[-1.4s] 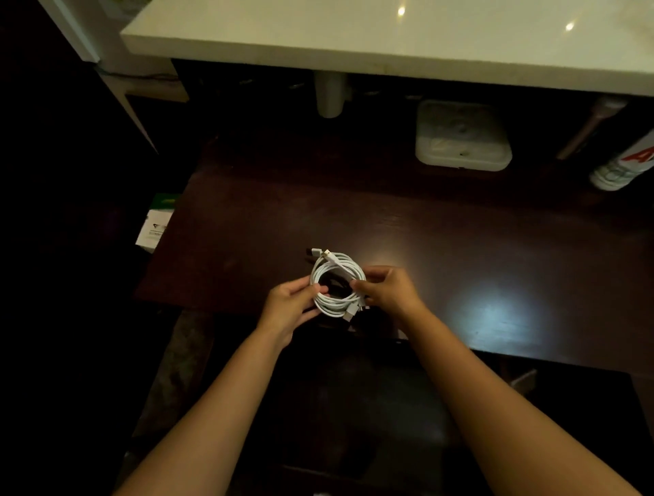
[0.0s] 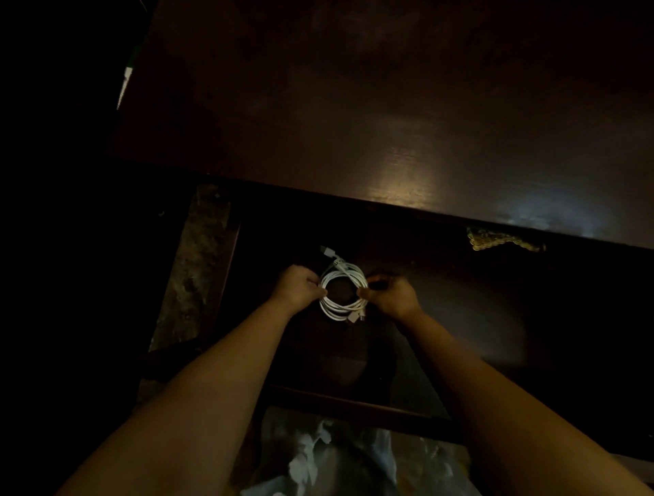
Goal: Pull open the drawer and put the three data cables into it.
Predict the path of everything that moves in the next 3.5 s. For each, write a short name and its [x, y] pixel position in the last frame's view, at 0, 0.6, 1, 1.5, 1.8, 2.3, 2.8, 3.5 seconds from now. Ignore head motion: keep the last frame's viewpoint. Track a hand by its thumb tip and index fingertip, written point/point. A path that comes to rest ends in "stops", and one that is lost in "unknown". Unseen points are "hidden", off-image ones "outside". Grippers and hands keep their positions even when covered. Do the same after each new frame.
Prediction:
coiled white data cables: [343, 290] [344, 300] [344, 393] [344, 393] [344, 393] hidden hidden hidden
dark wooden drawer: [414, 332] [414, 332] [414, 332] [437, 329] [440, 309] [435, 250] [424, 226] [449, 263]
left hand: [326, 292]/[317, 280] [326, 275]/[312, 244] [329, 481]/[339, 427] [345, 414]/[348, 386] [364, 380]/[357, 342] [378, 289]/[370, 243] [393, 251]/[381, 209] [409, 247]/[380, 220]
right hand: [356, 292]/[364, 286] [366, 292]/[380, 290] [402, 487]/[431, 436] [397, 430]/[431, 399] [405, 395]/[440, 356] [415, 299]/[452, 259] [413, 256]/[460, 226] [450, 257]/[481, 220]

